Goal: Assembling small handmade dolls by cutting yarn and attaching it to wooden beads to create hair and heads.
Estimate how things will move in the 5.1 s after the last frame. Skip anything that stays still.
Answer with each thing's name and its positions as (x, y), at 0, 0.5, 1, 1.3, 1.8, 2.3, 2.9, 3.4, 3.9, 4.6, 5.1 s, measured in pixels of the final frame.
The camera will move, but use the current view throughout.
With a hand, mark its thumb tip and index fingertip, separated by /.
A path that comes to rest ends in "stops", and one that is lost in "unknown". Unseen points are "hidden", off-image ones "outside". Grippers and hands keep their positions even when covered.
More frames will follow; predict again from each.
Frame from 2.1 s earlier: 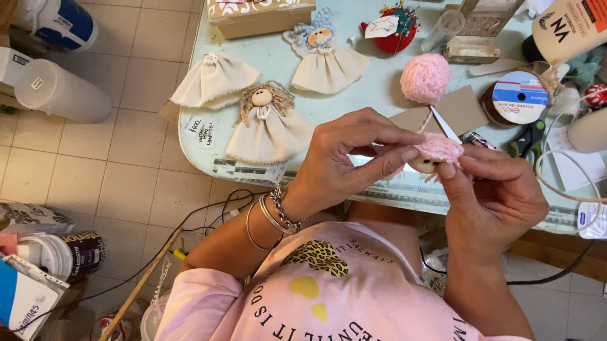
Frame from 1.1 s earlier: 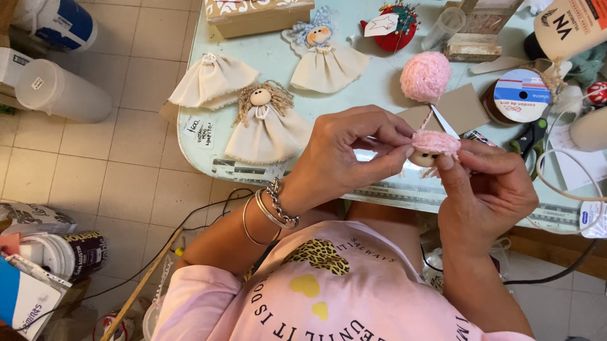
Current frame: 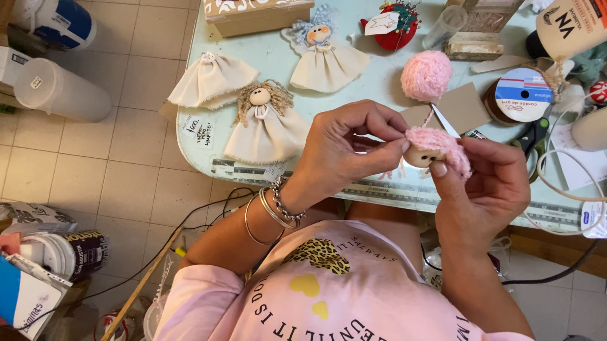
left hand: (404, 147)/(391, 149) (401, 145)/(393, 142) (409, 143)/(403, 139) (410, 149)/(403, 143) (409, 153)/(401, 143) (413, 152)/(407, 141) (411, 156)/(405, 148) (411, 154)/(409, 149) (408, 156)/(414, 146) (405, 153)/(389, 144) (407, 157)/(392, 146)
right hand: (439, 161)/(470, 147) (448, 157)/(486, 141) (440, 155)/(466, 150) (438, 157)/(466, 166) (434, 165)/(466, 161) (429, 162)/(480, 143) (439, 168)/(466, 161) (447, 165)/(474, 166) (447, 164)/(477, 164) (456, 175)/(476, 150) (511, 157)/(517, 138)

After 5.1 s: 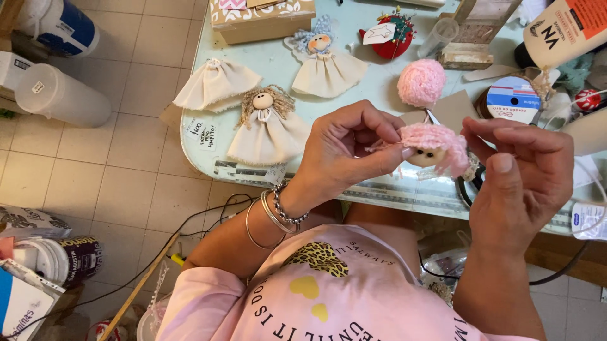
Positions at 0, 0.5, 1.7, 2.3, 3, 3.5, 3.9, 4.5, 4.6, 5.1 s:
wooden bead doll head with black eyes: (425, 155) (427, 154) (414, 171) (409, 170) (405, 174) (403, 177) (408, 178) (411, 172) (412, 171) (414, 167)
small bundle of pink yarn hair: (433, 137) (433, 136) (421, 157) (404, 157) (404, 169) (406, 166) (409, 163) (415, 162) (422, 167) (420, 150)
left hand: (405, 153)/(391, 143) (409, 152)/(396, 144) (403, 168)/(411, 151) (391, 175)/(392, 139) (396, 174)/(401, 154) (394, 174)/(400, 159) (389, 167)/(390, 161) (403, 181)/(413, 160) (408, 182)/(417, 168) (400, 159)/(401, 141)
right hand: (501, 153)/(506, 137) (445, 161)/(466, 153) (425, 170)/(447, 170) (433, 164)/(435, 149) (422, 165)/(427, 162) (424, 180)/(427, 159) (422, 176)/(439, 176) (425, 171)/(438, 173) (424, 171)/(439, 176) (435, 174)/(455, 172)

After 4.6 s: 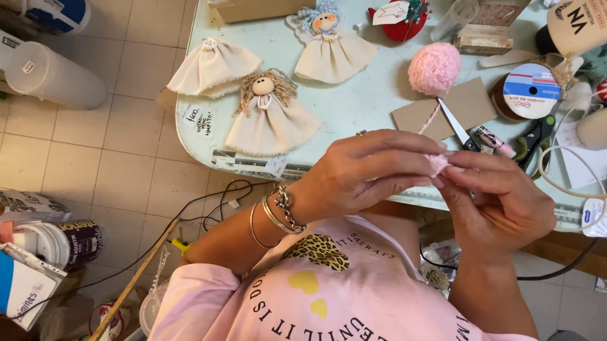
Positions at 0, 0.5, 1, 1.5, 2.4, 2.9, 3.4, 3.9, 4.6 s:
wooden bead doll head with black eyes: (423, 169) (427, 164) (450, 164) (447, 171) (454, 162) (454, 163) (443, 159) (450, 164) (444, 168)
small bundle of pink yarn hair: (435, 165) (434, 146) (462, 148) (449, 151) (464, 142) (460, 142) (453, 137) (461, 141) (451, 148)
left hand: (421, 183)/(431, 167) (412, 156)/(414, 137) (435, 155)/(440, 138) (431, 169)/(440, 146) (429, 147)/(430, 139) (437, 169)/(426, 143) (428, 153)/(411, 143) (427, 157)/(411, 144) (427, 164)/(411, 150)
right hand: (435, 168)/(452, 174) (448, 171)/(469, 170) (504, 180)/(519, 153) (467, 163)/(488, 163) (470, 164)/(499, 160) (464, 160)/(493, 159) (451, 174)/(488, 167) (530, 179)/(536, 145) (472, 175)/(487, 137)

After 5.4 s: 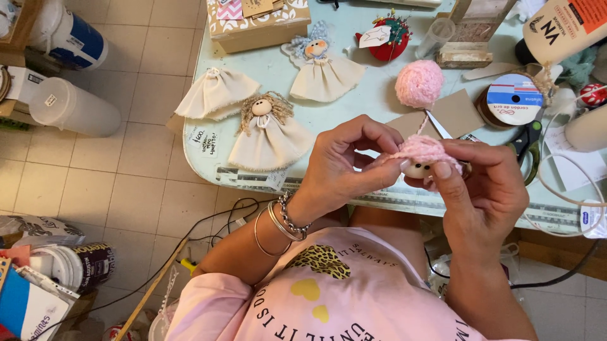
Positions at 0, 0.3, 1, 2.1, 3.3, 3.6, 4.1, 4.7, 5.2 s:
wooden bead doll head with black eyes: (418, 169) (419, 167) (420, 164) (412, 174) (411, 170) (380, 165) (385, 155) stops
small bundle of pink yarn hair: (422, 150) (423, 148) (425, 146) (427, 157) (416, 154) (378, 155) (381, 178) (394, 180) (388, 152)
left hand: (401, 163)/(391, 153) (400, 161)/(392, 149) (403, 158)/(394, 147) (410, 160)/(409, 152) (390, 161)/(387, 157) (365, 158)/(362, 157) (383, 193)/(385, 155) (373, 183)/(379, 185) (378, 155)/(382, 170)
right hand: (442, 161)/(452, 152) (443, 159)/(461, 163) (442, 167)/(460, 167) (425, 171)/(449, 176) (423, 166)/(447, 173) (388, 162)/(399, 162) (398, 169)/(401, 178) (463, 171)/(452, 170) (495, 146)/(495, 135)

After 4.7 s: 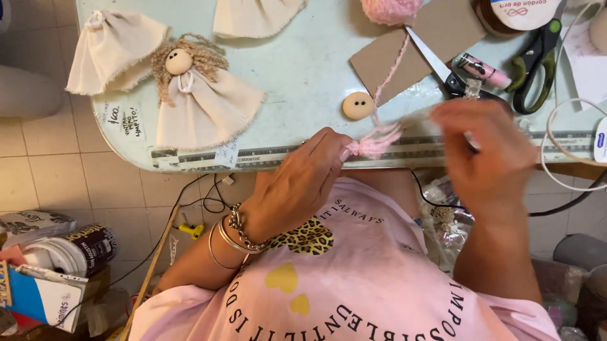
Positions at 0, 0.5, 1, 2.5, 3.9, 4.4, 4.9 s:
small bundle of pink yarn hair: (365, 147) (353, 111) (448, 41) (420, 51) (377, 92) (411, 103) (416, 121)
spool of pink thread: (488, 73) (492, 66) (460, 117) (417, 148) (453, 148) (412, 149) (443, 159)
small dark metal clip: (468, 64) (468, 57) (438, 111) (417, 83) stops
left hand: (338, 156)/(347, 155) (338, 119)/(349, 135) (438, 77)/(430, 59) (412, 89)/(409, 75) (360, 113)/(379, 113) (396, 131)/(394, 117) (398, 146)/(399, 136)
right hand: (456, 116)/(442, 118) (499, 71)/(500, 56) (463, 116)/(478, 120) (425, 165)/(426, 141) (467, 158)/(443, 127) (408, 158)/(407, 140) (416, 164)/(427, 148)

